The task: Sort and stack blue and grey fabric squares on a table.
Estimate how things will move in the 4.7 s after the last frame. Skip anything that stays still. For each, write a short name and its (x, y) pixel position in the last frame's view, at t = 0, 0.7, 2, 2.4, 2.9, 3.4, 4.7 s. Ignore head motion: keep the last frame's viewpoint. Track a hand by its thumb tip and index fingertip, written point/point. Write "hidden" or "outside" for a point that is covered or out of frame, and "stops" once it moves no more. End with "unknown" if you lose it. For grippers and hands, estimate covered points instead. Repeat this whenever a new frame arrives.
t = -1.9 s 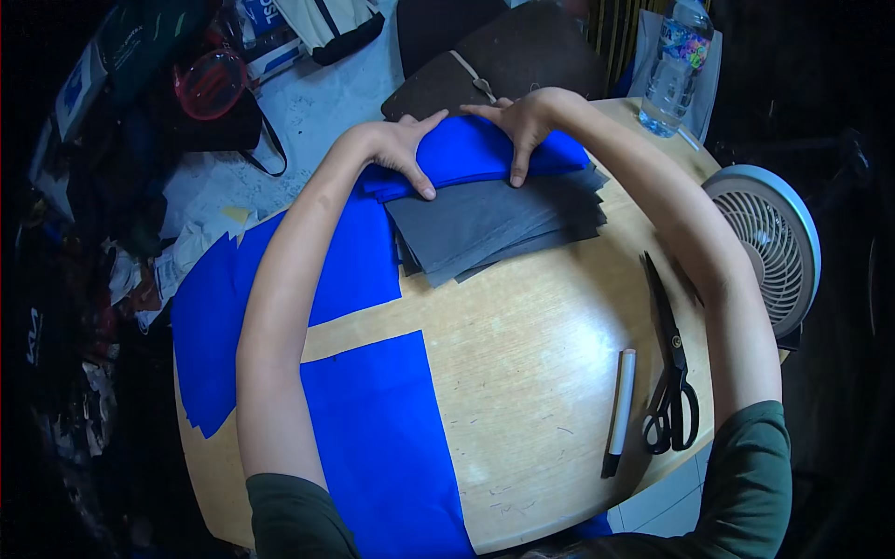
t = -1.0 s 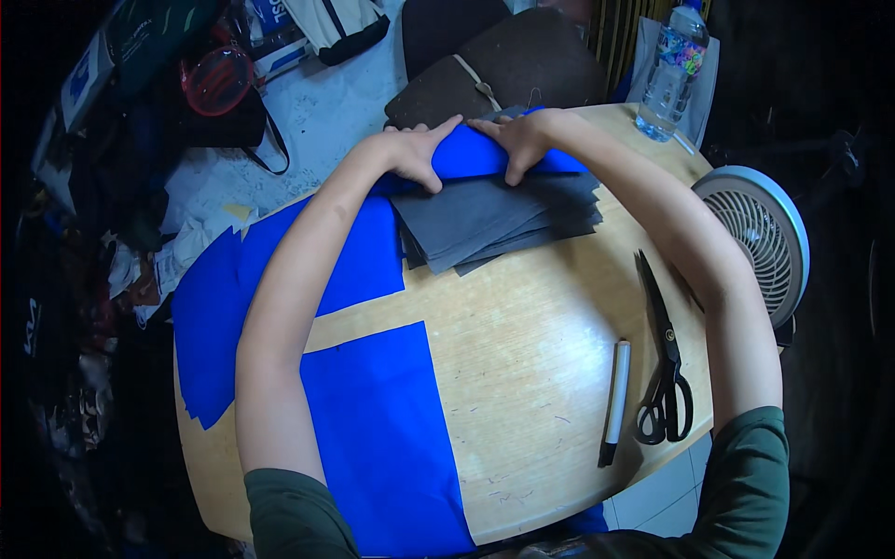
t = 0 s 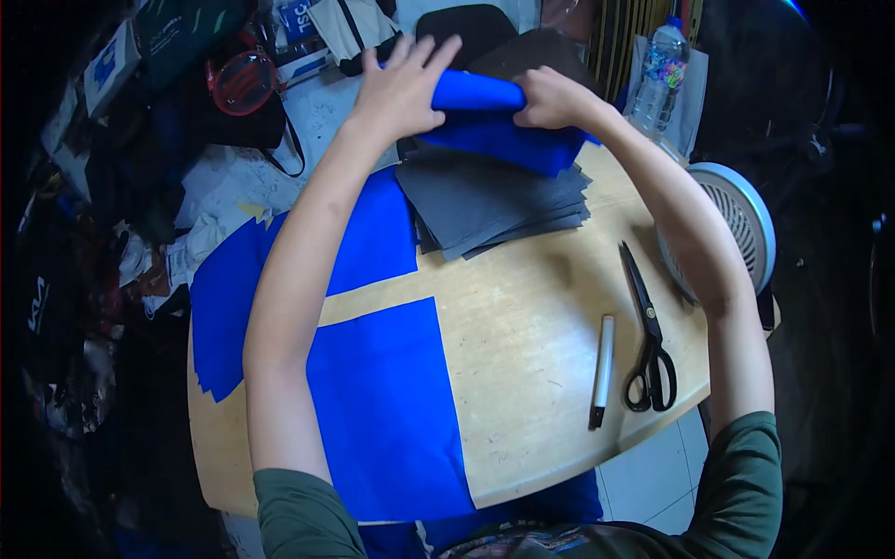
stack of blue fabric strips: (492, 120) (472, 274) (515, 299) (499, 343) (444, 354) (441, 356) (447, 376)
left hand: (437, 91)/(456, 38) (424, 245)/(447, 237) (491, 289)/(458, 258) (431, 351)/(401, 278) (375, 363)/(361, 332) (364, 367)/(364, 329) (410, 355)/(374, 299)
right hand: (522, 110)/(518, 96) (536, 316)/(504, 300) (530, 275)/(539, 236) (469, 320)/(460, 278) (522, 328)/(495, 288) (524, 326)/(491, 293) (497, 395)/(494, 340)

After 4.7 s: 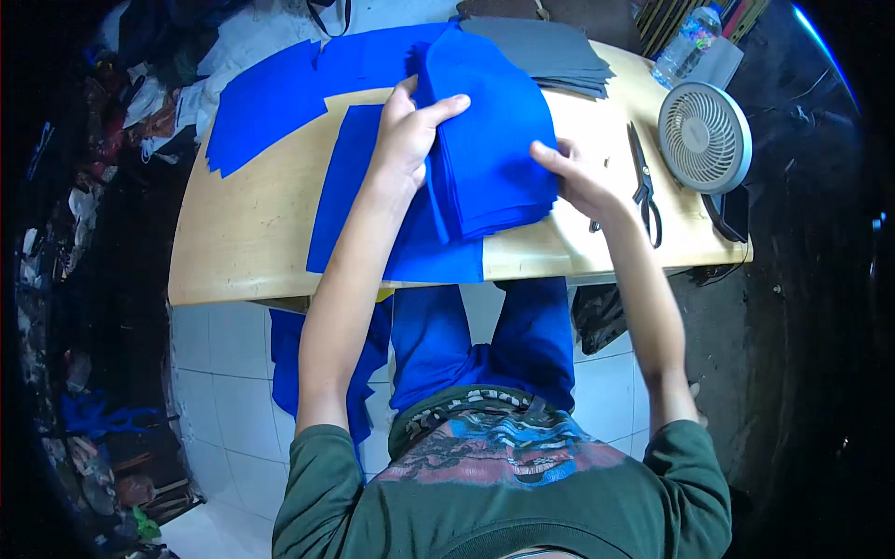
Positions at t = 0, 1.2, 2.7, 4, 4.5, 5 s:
stack of blue fabric strips: (485, 137) (451, 171) (457, 150) (452, 147) (457, 132) (464, 134)
left hand: (471, 94)/(443, 67) (403, 170)/(387, 129) (388, 142)/(378, 93) (400, 145)/(379, 91) (394, 133)/(383, 105) (407, 144)/(390, 96)
right hand: (532, 143)/(521, 139) (490, 217)/(483, 154) (507, 145)/(501, 91) (525, 147)/(521, 109) (533, 126)/(522, 89) (541, 134)/(526, 99)

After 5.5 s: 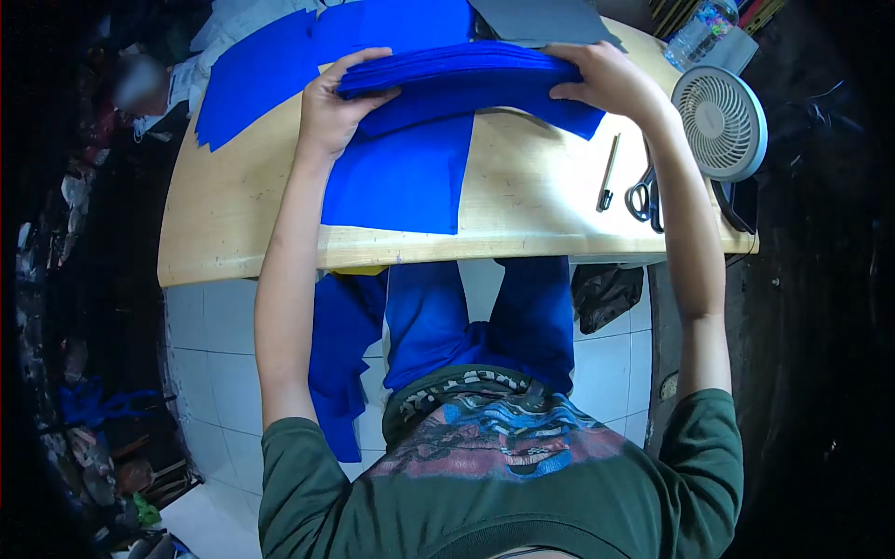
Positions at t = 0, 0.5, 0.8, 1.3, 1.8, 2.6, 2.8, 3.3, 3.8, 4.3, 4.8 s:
stack of blue fabric strips: (464, 81) (474, 85) (504, 78) (541, 62) outside (636, 35) (638, 33) (649, 25) stops
left hand: (395, 89)/(389, 48) (394, 82)/(393, 53) (413, 64)/(405, 32) (442, 53)/(427, 37) (410, 36)/(407, 34) (361, 59)/(364, 53) (376, 45)/(382, 38) (484, 12)/(469, 10) (495, 9)/(479, 11) (490, 14)/(481, 14) (508, 23)/(498, 3)
right hand: (555, 88)/(538, 46) (562, 95)/(546, 59) (590, 96)/(576, 63) (610, 87)/(599, 78) (669, 25)/(669, 24) (652, 50)/(657, 58) (610, 15)/(623, 29) (585, 25)/(609, 34) (583, 28)/(605, 38) (573, 24)/(593, 31) (593, 17)/(596, 28)

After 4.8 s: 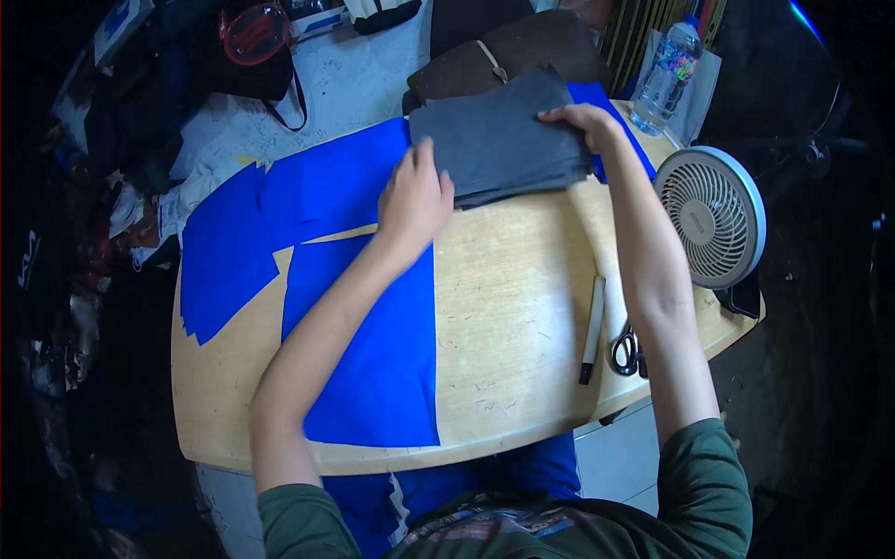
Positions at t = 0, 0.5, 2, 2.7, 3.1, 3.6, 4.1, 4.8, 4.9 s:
large blue fabric rectangle: (369, 342) (280, 360) (245, 372) stops
stack of grey fabric squares: (499, 140) (512, 124) (434, 354) stops
few grey fabric squares: hidden hidden (410, 377) (498, 187) (516, 208) (540, 87) (541, 95) (532, 108) (537, 112)
left hand: (442, 169)/(426, 144) (315, 358)/(299, 322) (334, 313)/(326, 305) (434, 160)/(421, 156) (460, 177)/(448, 185) (488, 115)/(480, 125) (469, 86)/(469, 79) (471, 79)/(468, 67) (471, 80)/(469, 68)
right hand: (538, 111)/(545, 119) (553, 18)/(580, 21) (497, 308)/(515, 287) (555, 148)/(557, 148) (559, 175)/(562, 170) (587, 94)/(571, 69) (600, 89)/(593, 81) (587, 78)/(585, 80) (586, 80)/(585, 82)

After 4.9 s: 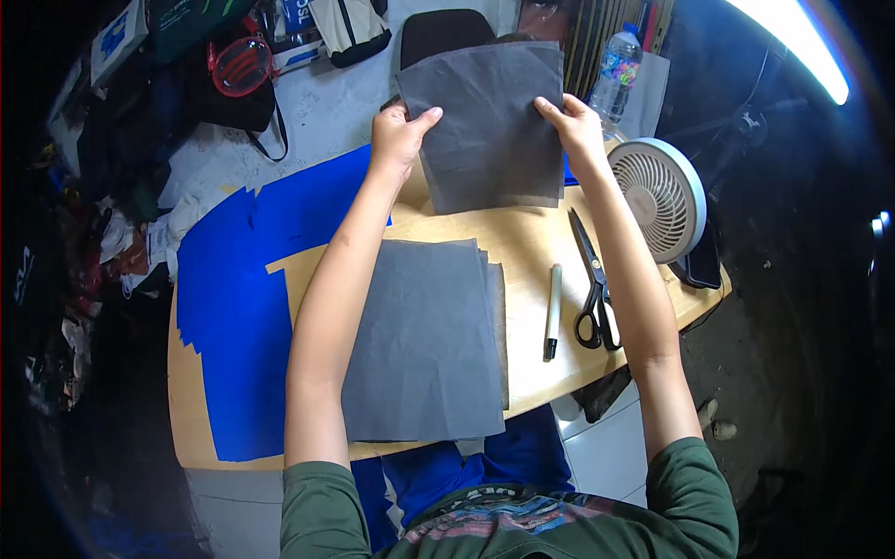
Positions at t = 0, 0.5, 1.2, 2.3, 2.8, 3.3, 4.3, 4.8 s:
few grey fabric squares: (489, 126) (478, 125) (473, 126) (456, 184) (456, 184) hidden hidden hidden
grey fabric square: hidden hidden hidden (404, 341) (419, 332) (485, 193) (474, 181) (483, 182)
left hand: (437, 105)/(435, 95) (432, 97)/(431, 93) (427, 108)/(426, 115) (368, 254)/(357, 230) (351, 243)/(347, 234) (401, 123)/(403, 115) (407, 125)/(413, 116) (368, 245)/(369, 230)
right hand: (534, 97)/(535, 99) (528, 108)/(524, 102) (520, 111)/(518, 106) (448, 249)/(458, 226) (461, 218)/(462, 204) (505, 103)/(519, 80) (506, 126)/(517, 114) (450, 242)/(452, 232)

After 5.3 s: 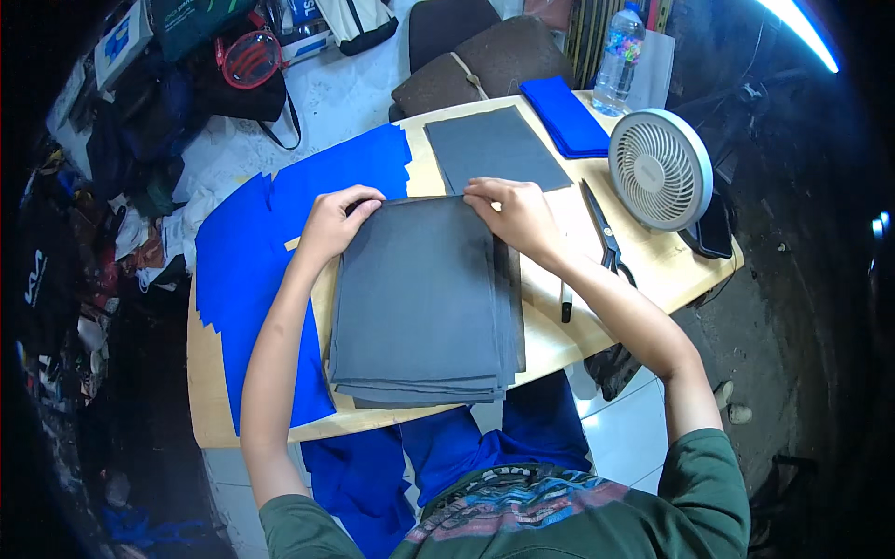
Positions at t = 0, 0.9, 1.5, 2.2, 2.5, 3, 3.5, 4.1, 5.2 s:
few grey fabric squares: (418, 286) (416, 254) (418, 185) (490, 159) (491, 161) (483, 160) (487, 153) stops
grey fabric square: hidden hidden hidden hidden hidden hidden (410, 306) (423, 300) (360, 284)
left hand: (374, 199)/(377, 193) (345, 186)/(336, 165) (345, 165)/(346, 151) (440, 129)/(429, 136) (444, 142)/(440, 144) (436, 146)/(435, 151) (395, 234)/(392, 215) (387, 232)/(396, 210) (285, 259)/(289, 250)
right hand: (470, 195)/(469, 185) (464, 183)/(458, 177) (488, 113)/(475, 122) (514, 111)/(528, 110) (516, 123)/(527, 120) (512, 127)/(530, 123) (458, 235)/(462, 207) (450, 226)/(455, 207) (442, 210)/(453, 194)

